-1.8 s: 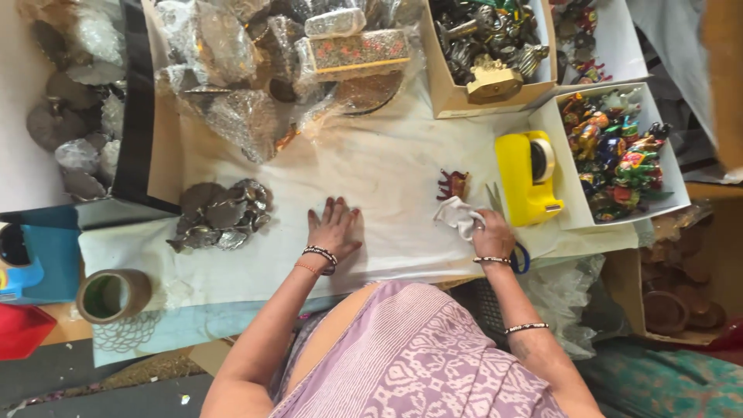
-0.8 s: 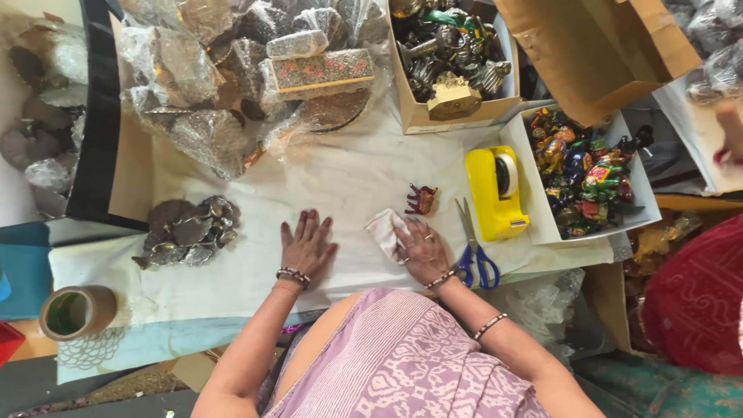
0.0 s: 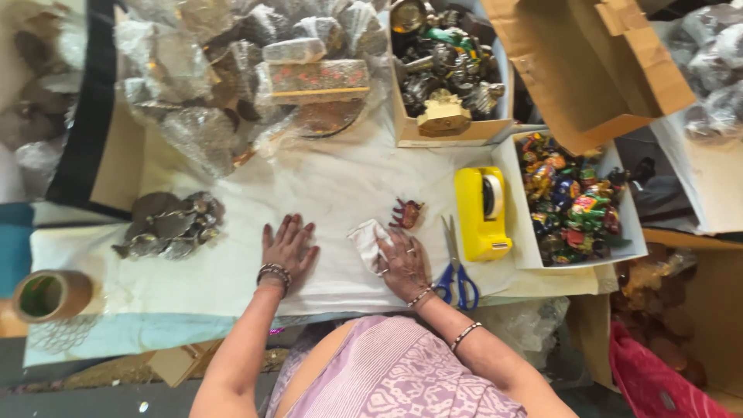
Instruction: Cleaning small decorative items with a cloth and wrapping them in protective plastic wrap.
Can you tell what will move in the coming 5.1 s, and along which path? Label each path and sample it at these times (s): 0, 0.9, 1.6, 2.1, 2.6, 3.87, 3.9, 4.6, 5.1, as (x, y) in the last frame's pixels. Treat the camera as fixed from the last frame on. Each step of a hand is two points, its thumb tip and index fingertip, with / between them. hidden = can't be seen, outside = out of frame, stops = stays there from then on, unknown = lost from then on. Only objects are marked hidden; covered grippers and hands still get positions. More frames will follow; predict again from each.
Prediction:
white cleaning cloth: (368, 242) (369, 246) (372, 246) (371, 243) (374, 247) (608, 225) (606, 225) (402, 236) (368, 247)
green painted elephant figurine: hidden hidden hidden hidden hidden hidden hidden (400, 216) (312, 246)
bunch of dark metal leaf-shaped dishes: (189, 217) (179, 223) (194, 194) (186, 197) stops
left hand: (314, 248)/(309, 223) (229, 226)/(218, 210) (170, 181)/(161, 173) (299, 258)/(297, 223) (261, 214)/(245, 187) (297, 239)/(283, 207) (297, 239)/(283, 207) (301, 240)/(296, 205) (319, 257)/(313, 232)
right hand: (381, 259)/(378, 237) (385, 261)/(382, 245) (386, 259)/(383, 246) (386, 259)/(382, 243) (388, 264)/(386, 249) (611, 225)/(637, 224) (606, 222)/(631, 223) (413, 243)/(412, 222) (367, 245)/(373, 239)

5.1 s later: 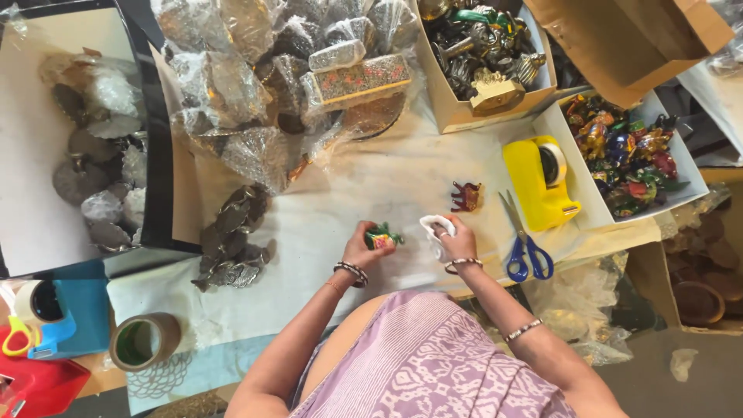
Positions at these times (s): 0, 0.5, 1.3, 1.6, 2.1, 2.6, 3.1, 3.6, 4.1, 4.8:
white cleaning cloth: (435, 229) (413, 218) (408, 224) (419, 216) (403, 226) (409, 216) (420, 218) (402, 212) (405, 213) (408, 205)
green painted elephant figurine: (382, 238) (406, 238) (413, 252) (416, 258) (404, 232) (392, 206) (402, 215) (395, 212) (392, 215) hidden
left hand: (392, 248)/(379, 225) (405, 217)/(409, 222) (425, 239)/(427, 237) (420, 234)/(423, 250) (412, 214)/(416, 211) (384, 197)/(407, 207) (406, 214)/(404, 200) (407, 213)/(410, 202) (394, 210)/(401, 203) (385, 202)/(407, 197)
right hand: (435, 226)/(438, 219) (416, 208)/(416, 207) (413, 221)/(412, 212) (430, 201)/(417, 216) (405, 216)/(403, 202) (415, 206)/(412, 190) (417, 201)/(417, 200) (403, 202)/(400, 198) (406, 202)/(405, 191) (396, 213)/(403, 191)

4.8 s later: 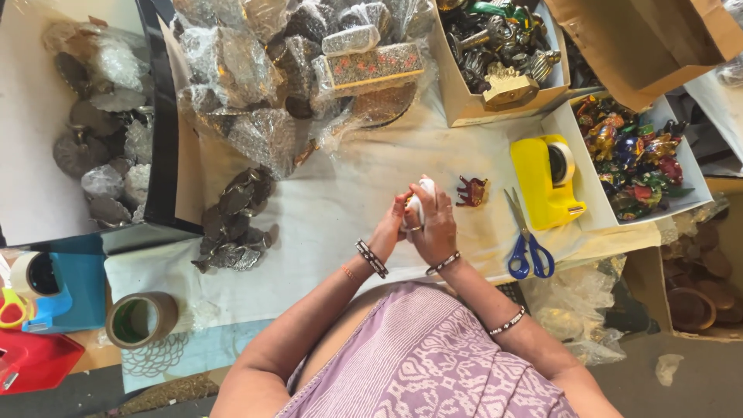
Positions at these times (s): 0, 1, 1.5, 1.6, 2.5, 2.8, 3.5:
white cleaning cloth: (420, 200) (406, 210) (416, 214) (415, 206) (409, 206) (438, 220) (435, 225)
green painted elephant figurine: hidden (402, 234) (400, 204) (406, 194) (403, 211) (419, 223) (420, 208)
left hand: (394, 195)/(415, 191) (399, 201)/(411, 204) (392, 193)/(395, 191) (398, 195)/(400, 192) (413, 211)/(418, 209) (416, 216)/(423, 208) (419, 207)/(425, 195)
right hand: (407, 206)/(415, 185) (411, 204)/(402, 197) (421, 200)/(418, 185) (402, 212)/(412, 186) (412, 198)/(407, 197) (442, 186)/(428, 198) (454, 194)/(434, 197)

